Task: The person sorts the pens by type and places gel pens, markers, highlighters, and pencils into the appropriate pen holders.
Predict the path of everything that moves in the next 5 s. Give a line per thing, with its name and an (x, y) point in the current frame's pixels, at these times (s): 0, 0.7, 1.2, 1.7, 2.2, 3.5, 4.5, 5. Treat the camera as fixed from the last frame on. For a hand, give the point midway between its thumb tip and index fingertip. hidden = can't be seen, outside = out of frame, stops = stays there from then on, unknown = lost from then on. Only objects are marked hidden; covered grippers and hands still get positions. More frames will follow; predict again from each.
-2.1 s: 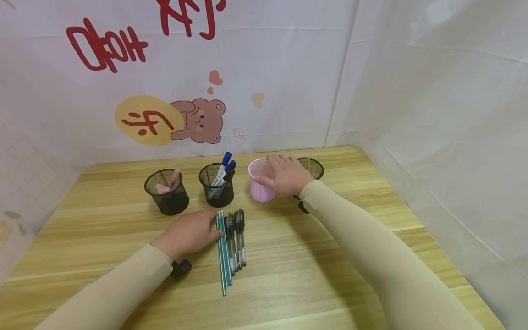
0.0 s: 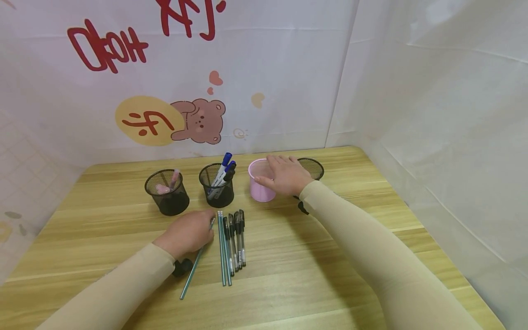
teal pencil with white eraser: (198, 258) (203, 248) (218, 223) (224, 192) (222, 168) (237, 166) (247, 171) (252, 174)
left hand: (210, 227) (214, 211) (216, 186) (205, 164) (193, 151) (210, 154) (219, 159) (222, 162)

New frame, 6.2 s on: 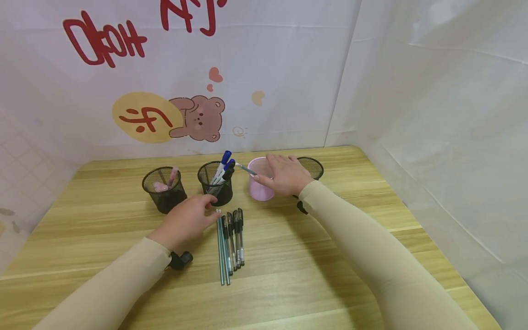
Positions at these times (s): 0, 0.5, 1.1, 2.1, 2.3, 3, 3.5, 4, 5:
teal pencil with white eraser: (219, 247) (219, 247) (220, 247) (213, 249) (213, 250) (209, 252) (206, 252) (207, 250) (211, 241)
left hand: (218, 208) (218, 213) (219, 217) (217, 219) (216, 220) (216, 220) (216, 221) (216, 221) (219, 207)

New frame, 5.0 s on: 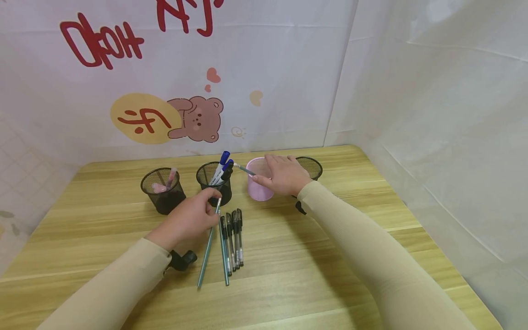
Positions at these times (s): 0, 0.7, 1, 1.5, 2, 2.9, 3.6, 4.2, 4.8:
teal pencil with white eraser: (210, 242) (220, 221) (221, 213) (221, 191) (215, 173) (213, 162) (220, 163) (230, 165) (238, 167)
left hand: (217, 207) (219, 185) (215, 177) (204, 163) (190, 154) (183, 149) (191, 151) (204, 153) (213, 157)

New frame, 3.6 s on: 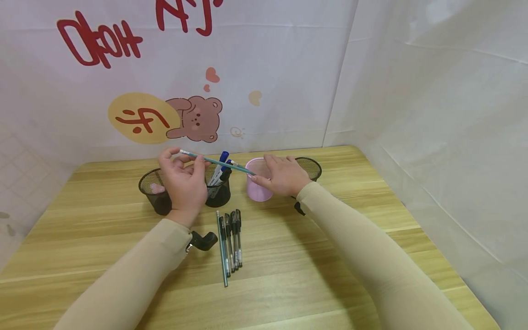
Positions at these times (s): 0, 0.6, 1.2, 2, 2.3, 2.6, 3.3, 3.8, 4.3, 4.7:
teal pencil with white eraser: (219, 163) (229, 166) (237, 167) (248, 170) stops
left hand: (190, 151) (203, 153) (212, 157) (221, 162) (221, 164) (219, 169) (215, 185) (216, 197) (216, 206) (217, 212)

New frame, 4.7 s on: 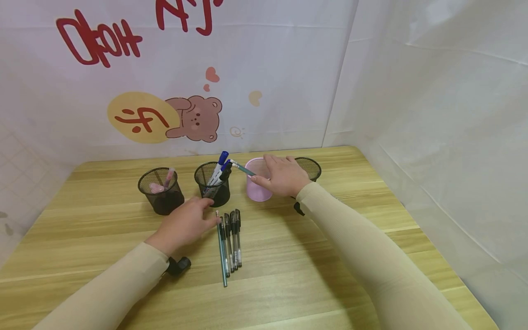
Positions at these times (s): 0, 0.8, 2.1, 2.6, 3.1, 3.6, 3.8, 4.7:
teal pencil with white eraser: (221, 249) (221, 249) (219, 250) (218, 250) (214, 251) (213, 252) (205, 253) (202, 255)
left hand: (216, 212) (218, 217) (220, 219) (218, 219) (217, 220) (216, 222) stops

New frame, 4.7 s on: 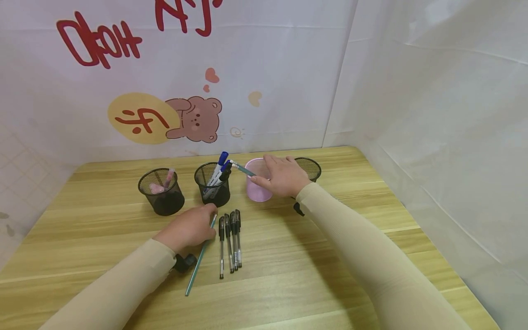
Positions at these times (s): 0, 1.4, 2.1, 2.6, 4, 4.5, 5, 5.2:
teal pencil with white eraser: (201, 255) (204, 240) (212, 224) (215, 210) (211, 172) (211, 165) (218, 164) (221, 165)
left hand: (214, 225) (215, 205) (216, 190) (210, 179) (184, 158) (183, 153) (190, 153) (193, 153)

